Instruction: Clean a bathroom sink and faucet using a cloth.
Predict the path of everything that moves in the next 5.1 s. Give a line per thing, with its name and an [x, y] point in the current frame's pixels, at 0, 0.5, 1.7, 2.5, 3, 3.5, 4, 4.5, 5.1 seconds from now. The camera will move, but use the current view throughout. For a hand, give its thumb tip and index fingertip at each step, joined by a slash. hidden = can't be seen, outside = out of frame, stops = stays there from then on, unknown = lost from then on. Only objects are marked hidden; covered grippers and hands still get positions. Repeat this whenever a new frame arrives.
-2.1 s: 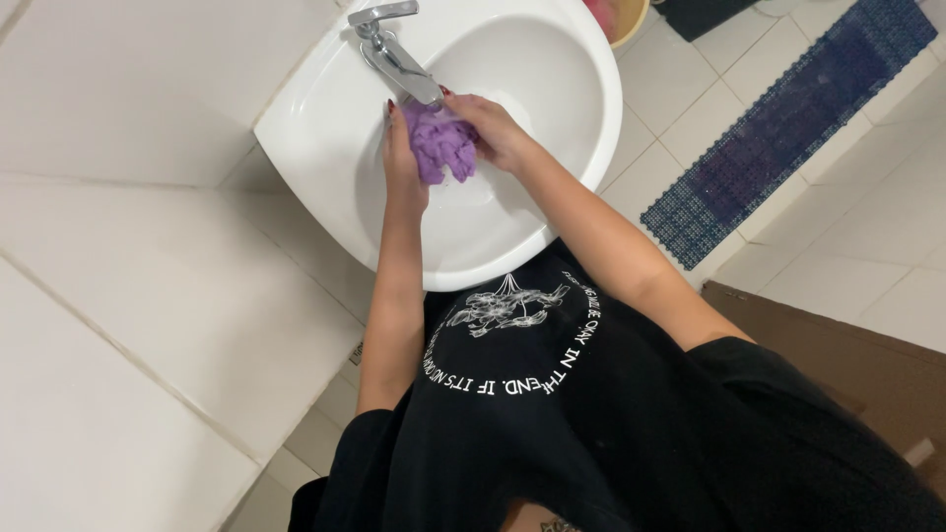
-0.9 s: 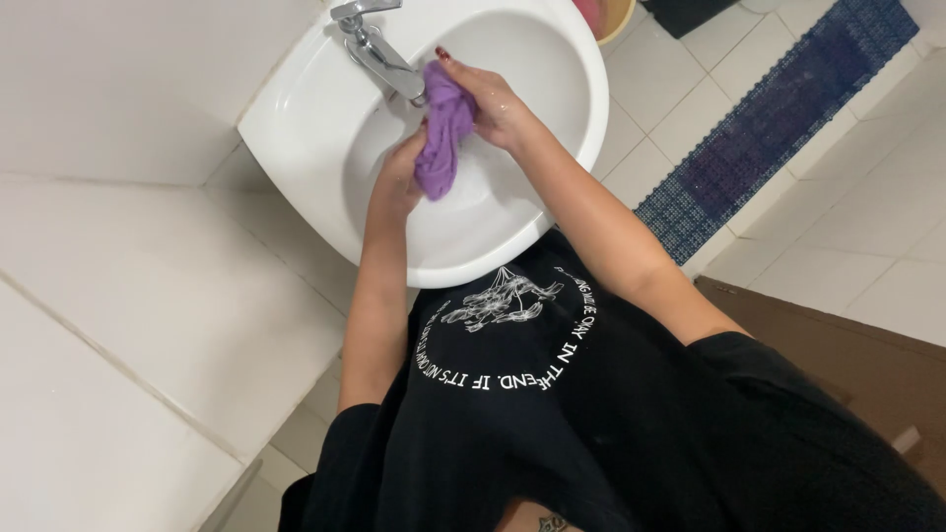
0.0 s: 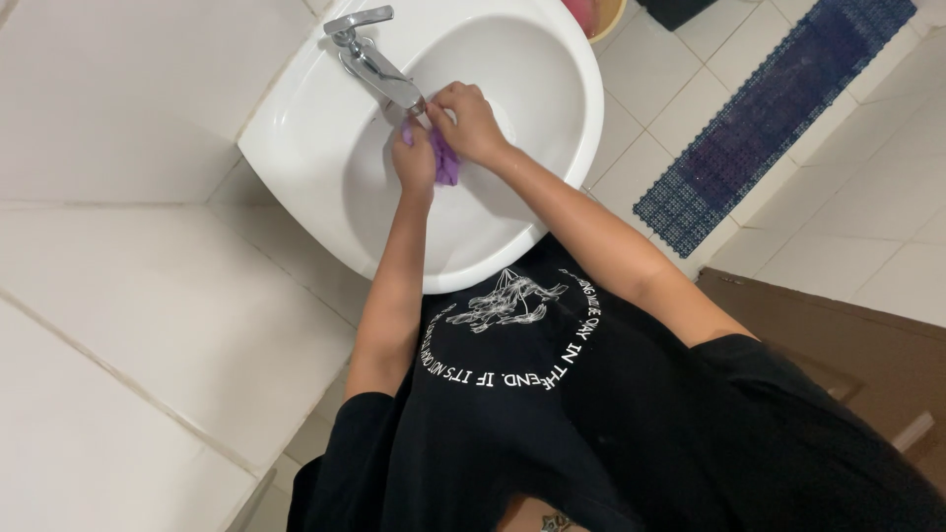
purple cloth: [442, 157] [419, 163] [487, 91] [487, 91] [513, 93] [492, 92] [491, 92] [492, 102] [495, 116]
left hand: [414, 117]/[420, 117] [481, 125]/[437, 111] outside outside [513, 115]/[489, 99] [491, 102]/[462, 107] [479, 74]/[484, 67] [448, 78]/[467, 71] [456, 92]/[447, 92]
right hand: [429, 108]/[428, 109] [485, 81]/[485, 86] outside outside [549, 92]/[528, 63] [520, 111]/[518, 58] [517, 99]/[495, 46] [487, 86]/[481, 74] outside

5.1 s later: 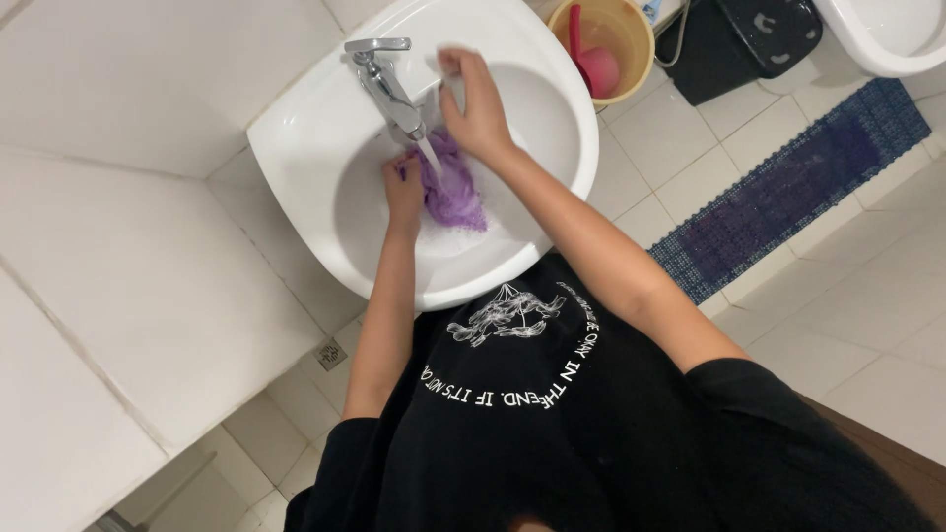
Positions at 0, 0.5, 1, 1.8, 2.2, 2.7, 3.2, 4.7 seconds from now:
purple cloth: [448, 182] [447, 188] [441, 170] [451, 167] [446, 162] [455, 175] [429, 157] [427, 155]
left hand: [413, 158]/[407, 156] [432, 169]/[402, 160] [414, 167]/[430, 148] [421, 136]/[435, 143] [451, 134]/[462, 151] [418, 146]/[432, 165] [393, 141]/[423, 126] [394, 129]/[417, 118]
right hand: [442, 88]/[441, 50] [408, 94]/[376, 58] [451, 131]/[453, 139] [434, 127]/[449, 147] [471, 136]/[460, 139] [472, 127]/[459, 143] [438, 93]/[428, 73] [388, 76]/[368, 53]

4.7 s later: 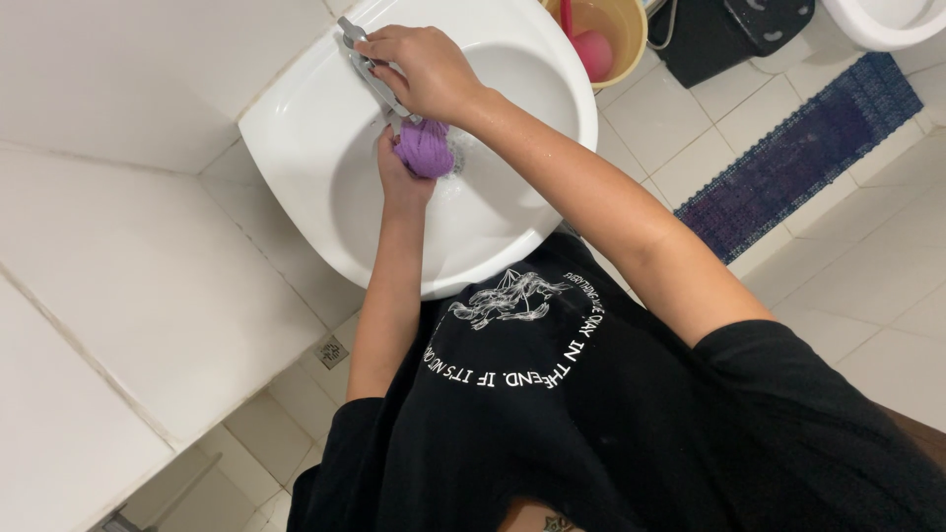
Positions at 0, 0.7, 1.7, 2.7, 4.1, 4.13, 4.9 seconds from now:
purple cloth: [423, 149] [429, 130] [447, 155] [462, 135] [441, 145] [439, 145] [426, 149]
chrome faucet handle: [362, 44] [375, 28] stops
left hand: [388, 125]/[411, 112] [388, 110]/[405, 92] [399, 130]/[421, 115] [444, 143]/[446, 154] [412, 140]/[428, 130] [414, 139]/[431, 130] [404, 154]/[379, 145]
right hand: [378, 68]/[356, 46] [441, 53]/[430, 45] [420, 133]/[440, 145] [448, 106]/[434, 72] [433, 149]/[428, 138] [428, 150]/[426, 141] [450, 118]/[460, 103]

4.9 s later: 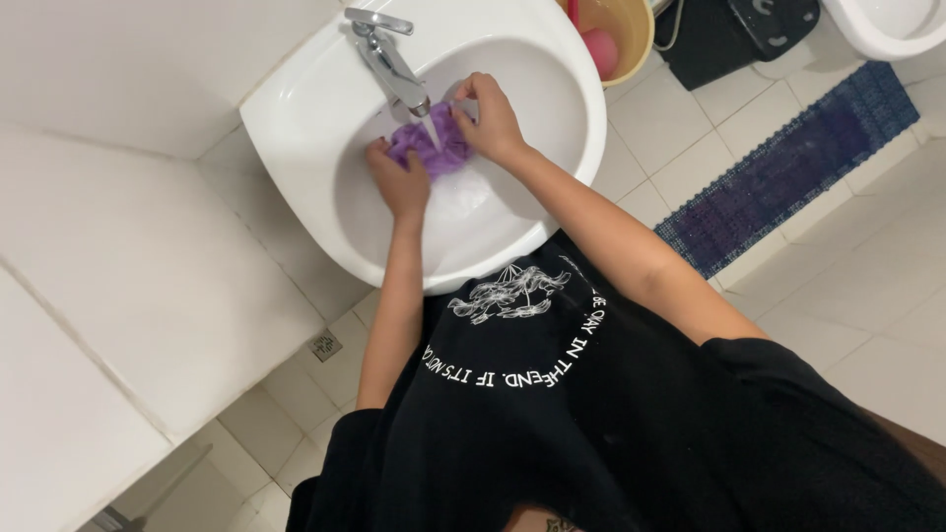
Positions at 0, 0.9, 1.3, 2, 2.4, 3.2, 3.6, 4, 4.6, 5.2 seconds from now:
purple cloth: [430, 143] [439, 136] [441, 153] [491, 117] [479, 137] [477, 140] [473, 153] [470, 166] [465, 182] [459, 171]
chrome faucet handle: [378, 21] [378, 21] [378, 21] [378, 21] [378, 21] [378, 21] [378, 21] [378, 21] [384, 40] [388, 41]
left hand: [408, 149]/[383, 139] [407, 132]/[415, 127] [390, 121]/[396, 132] [474, 155]/[456, 124] [473, 156]/[454, 118] [433, 100]/[452, 115] [535, 153]/[508, 149] [540, 197]/[521, 191] [394, 160]/[422, 167] [386, 161]/[418, 163]
right hand: [454, 114]/[464, 98] [417, 153]/[428, 148] [441, 123]/[465, 112] [517, 71]/[523, 82] [501, 93]/[478, 97] [476, 104]/[487, 115] [448, 84]/[461, 114] [435, 135]/[465, 157] [414, 77]/[391, 48] [495, 129]/[466, 132]

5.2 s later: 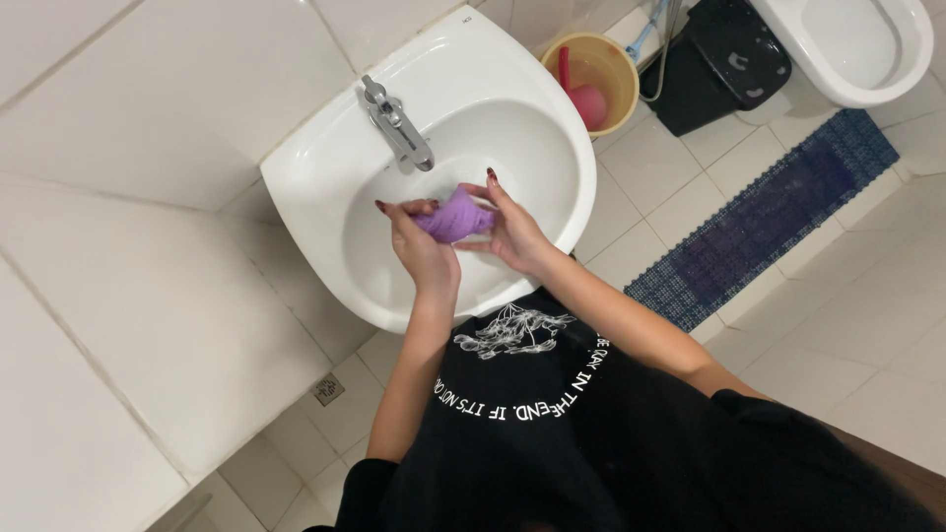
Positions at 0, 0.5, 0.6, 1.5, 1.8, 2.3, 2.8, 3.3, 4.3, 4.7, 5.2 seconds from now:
purple cloth: [455, 219] [487, 206] [470, 238] [485, 169] [489, 205] [494, 200] [498, 195] [519, 168] [624, 263] [598, 297] [582, 319]
left hand: [385, 209]/[416, 211] [452, 215]/[472, 208] [435, 205]/[471, 204] [551, 212]/[513, 213] [565, 240]/[532, 235] [543, 216]/[545, 208] [551, 238]/[534, 231] [492, 172]/[476, 159] [561, 261]/[554, 251] [538, 279]/[532, 278] [537, 327]/[528, 329]
right hand: [489, 180]/[461, 182] [456, 200]/[485, 203] [435, 236]/[468, 232] [462, 120]/[488, 156] [426, 188]/[458, 192] [442, 213]/[472, 213] [463, 173]/[478, 195] [552, 176]/[546, 156] [676, 268]/[667, 230] [669, 291]/[681, 279] [628, 303]/[642, 296]

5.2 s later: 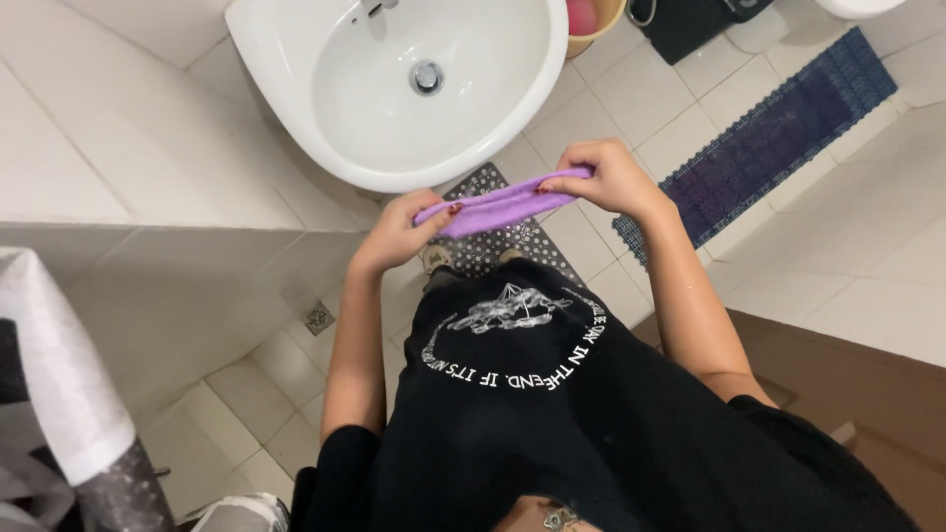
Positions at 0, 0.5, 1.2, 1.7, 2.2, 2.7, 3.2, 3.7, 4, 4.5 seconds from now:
purple cloth: [500, 207] [435, 141] [402, 165] [347, 145] [515, 101] [484, 135] [520, 100] [514, 117] [514, 27] [503, 116]
left hand: [452, 214]/[446, 217] [406, 157]/[377, 122] [321, 179]/[310, 163] [327, 170]/[281, 158] [309, 175]/[274, 173] [300, 165]/[273, 173] [299, 167]/[274, 170] [298, 164]/[275, 165] [302, 159]/[278, 159] [300, 158]/[279, 154]
right hand: [545, 188]/[562, 184] [457, 135]/[467, 93] [405, 205]/[384, 161] [335, 168]/[344, 130] [495, 95]/[498, 79] [488, 120]/[549, 110] [531, 70]/[545, 55] [523, 85]/[541, 82] outside [500, 114]/[537, 64]

